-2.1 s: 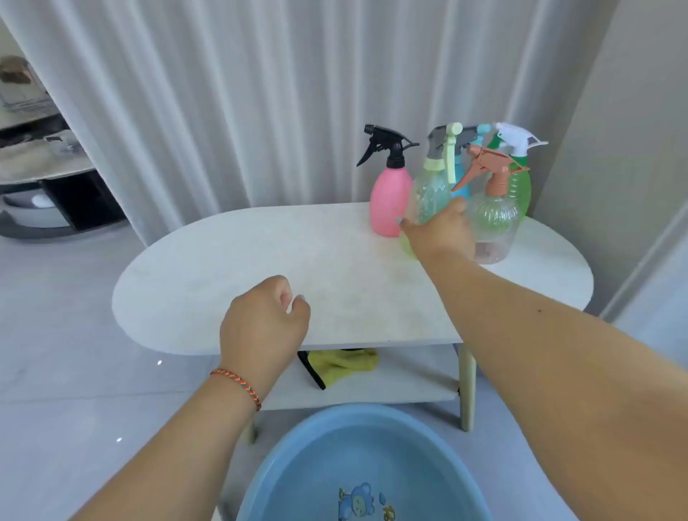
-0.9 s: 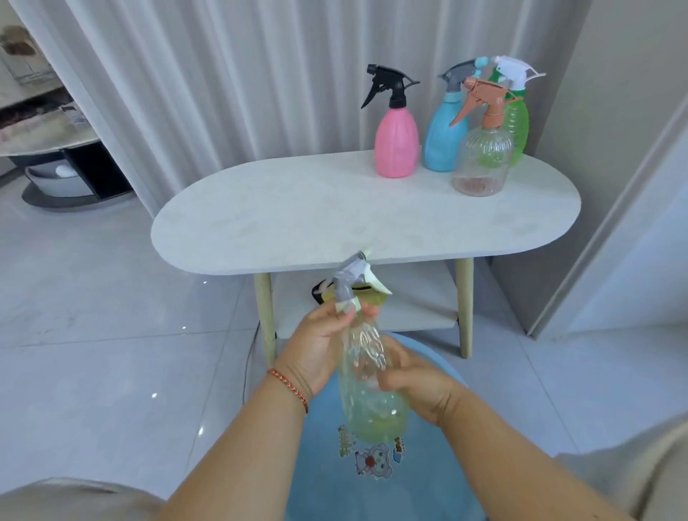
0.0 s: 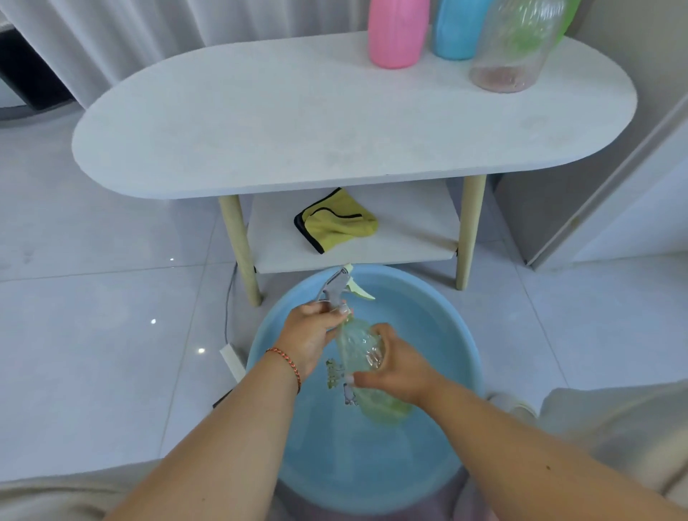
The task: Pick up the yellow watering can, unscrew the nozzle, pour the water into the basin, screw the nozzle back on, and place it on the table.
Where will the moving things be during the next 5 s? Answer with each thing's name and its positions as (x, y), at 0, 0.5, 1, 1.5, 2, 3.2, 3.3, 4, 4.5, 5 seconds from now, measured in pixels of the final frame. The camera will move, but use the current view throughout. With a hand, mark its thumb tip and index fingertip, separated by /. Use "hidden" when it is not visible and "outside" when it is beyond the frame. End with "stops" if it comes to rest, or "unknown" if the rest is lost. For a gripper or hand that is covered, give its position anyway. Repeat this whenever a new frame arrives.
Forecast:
translucent yellow-green spray bottle: (370, 367) (371, 369) (398, 367) (397, 367) (396, 379) stops
grey and pale green spray nozzle: (339, 286) (261, 289) (246, 305) (264, 314) (273, 318) (284, 325) stops
left hand: (347, 310)/(349, 309) (277, 290)/(270, 294) (256, 307)/(258, 308) (272, 320)/(273, 323) (280, 325)/(279, 327) (289, 334)/(288, 334) stops
right hand: (344, 377)/(366, 338) (368, 394)/(381, 346) (389, 384)/(411, 354) (387, 368)/(415, 359) (394, 401)/(418, 364) (384, 406)/(410, 376) (383, 407)/(409, 377) (383, 405)/(412, 376) (381, 401)/(411, 374) (379, 400)/(412, 375)

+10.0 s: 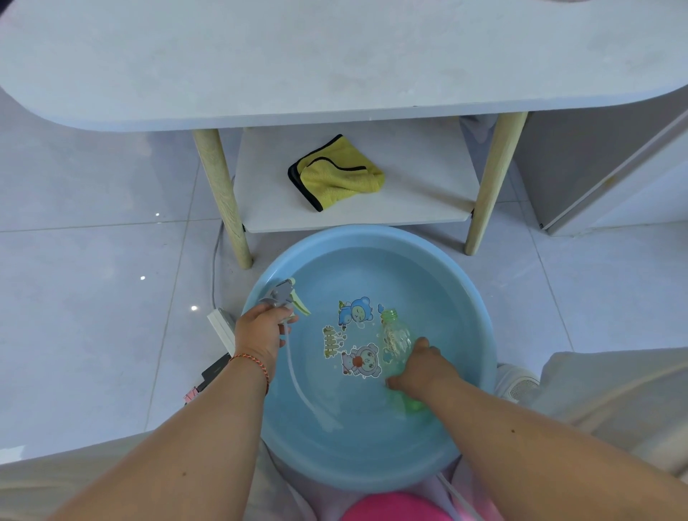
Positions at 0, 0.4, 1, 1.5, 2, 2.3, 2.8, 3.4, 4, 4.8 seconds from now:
translucent yellow-green spray bottle: (400, 352) (399, 353) (398, 352) (400, 344) (397, 306) (385, 297) (357, 297) (357, 226) (370, 170) (371, 169)
grey and pale green spray nozzle: (283, 293) (283, 293) (283, 296) (276, 276) (201, 188) (164, 154) (277, 219) outside outside outside
left hand: (289, 303)/(290, 303) (289, 304)/(290, 303) (289, 304)/(290, 304) (282, 286)/(285, 286) (224, 200)/(230, 200) (198, 166)/(197, 177) (319, 236)/(297, 240) (326, 113)/(324, 48) outside outside
right hand: (382, 381)/(417, 347) (380, 381)/(416, 349) (379, 381)/(415, 349) (383, 366)/(421, 337) (384, 342)/(404, 292) (379, 334)/(394, 276) (354, 339)/(367, 268) (332, 275)/(356, 164) (353, 240)/(360, 109) (344, 238)/(338, 92)

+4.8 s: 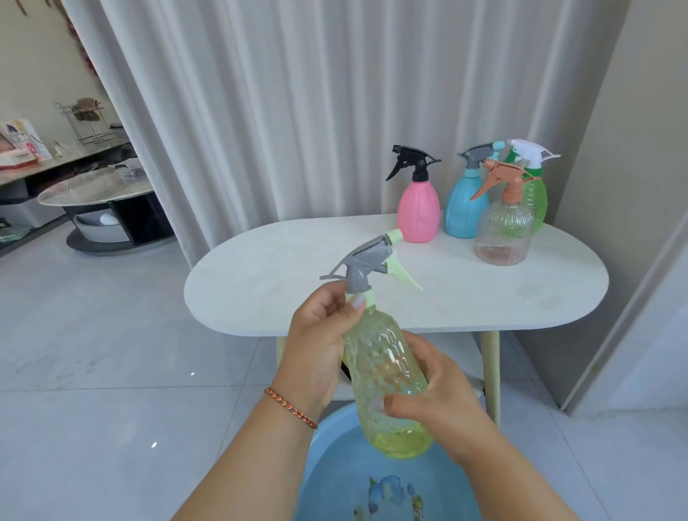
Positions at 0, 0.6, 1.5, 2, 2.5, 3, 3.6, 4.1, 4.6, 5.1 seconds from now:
translucent yellow-green spray bottle: (387, 379) (389, 391) (396, 393) (403, 393) (391, 372) (399, 390) (405, 390) (406, 391) (409, 396) (411, 408)
grey and pale green spray nozzle: (369, 260) (364, 264) (373, 270) (366, 271) (344, 271) (374, 265) (380, 261) (371, 263) stops
left hand: (371, 300)/(369, 286) (356, 296)/(376, 286) (362, 294)/(382, 292) (374, 301)/(378, 297) (373, 288)/(351, 295) (362, 297)/(383, 280) (373, 300)/(381, 291) (368, 295)/(380, 294) (375, 299)/(387, 292) (390, 298)/(390, 298)
right hand: (376, 412)/(373, 342) (388, 419)/(367, 351) (394, 413)/(374, 352) (401, 408)/(381, 348) (374, 396)/(381, 328) (401, 404)/(380, 340) (403, 396)/(381, 339) (404, 397)/(382, 341) (410, 398)/(379, 348) (413, 401)/(382, 355)

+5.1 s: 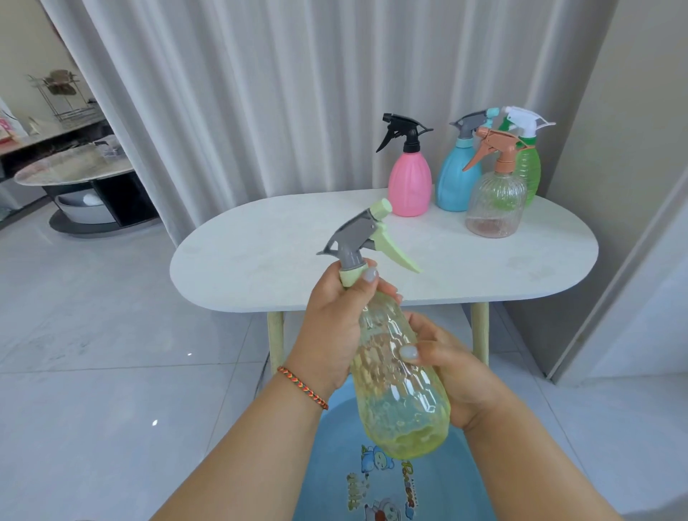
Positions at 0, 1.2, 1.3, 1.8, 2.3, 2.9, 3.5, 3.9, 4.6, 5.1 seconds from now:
translucent yellow-green spray bottle: (398, 376) (374, 330) (374, 330) (381, 319) (389, 321) (390, 336) (395, 337) (393, 332) (401, 291) (440, 202)
grey and pale green spray nozzle: (358, 235) (329, 203) (329, 204) (314, 194) (328, 187) (349, 203) (348, 210) (351, 203) (366, 165) (430, 137)
left hand: (377, 268)/(378, 269) (324, 249)/(341, 240) (335, 235)/(339, 237) (328, 227)/(334, 228) (328, 226)/(343, 223) (373, 243)/(358, 232) (356, 246)/(369, 233) (363, 250)/(370, 240) (368, 200)/(389, 215) (382, 260)/(381, 251)
right hand: (399, 368)/(371, 326) (418, 338)/(361, 319) (416, 341)/(362, 320) (424, 333)/(394, 310) (434, 318)/(372, 309) (420, 326)/(357, 335) (426, 326)/(358, 334) (429, 328)/(360, 329) (406, 315)/(381, 283) (422, 216)/(452, 199)

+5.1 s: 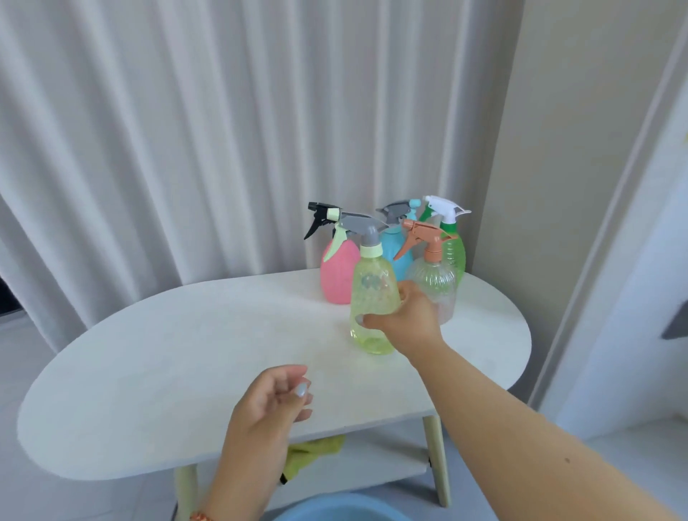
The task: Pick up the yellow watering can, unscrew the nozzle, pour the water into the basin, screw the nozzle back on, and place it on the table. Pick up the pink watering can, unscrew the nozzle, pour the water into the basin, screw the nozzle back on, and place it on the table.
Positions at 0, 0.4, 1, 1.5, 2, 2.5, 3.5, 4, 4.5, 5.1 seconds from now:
translucent yellow-green spray bottle: (374, 303) (373, 284) (368, 302) stops
pink spray bottle: (338, 273) (338, 273) (338, 273) (268, 280) outside outside outside outside outside outside
black spray nozzle: (323, 216) (323, 216) (292, 226) (264, 236) (312, 399) (285, 471) (269, 499) outside outside outside
left hand: (312, 388)/(311, 373) (302, 400)/(308, 381) (276, 382)/(277, 368) (273, 381)/(273, 372) (311, 440)/(325, 388) (323, 494)/(325, 490) outside/(314, 513) outside outside outside
right hand: (357, 316)/(387, 294) (362, 302)/(390, 287) (300, 209)/(302, 184) (265, 230)/(266, 220) (300, 396)/(265, 365) outside outside outside outside outside

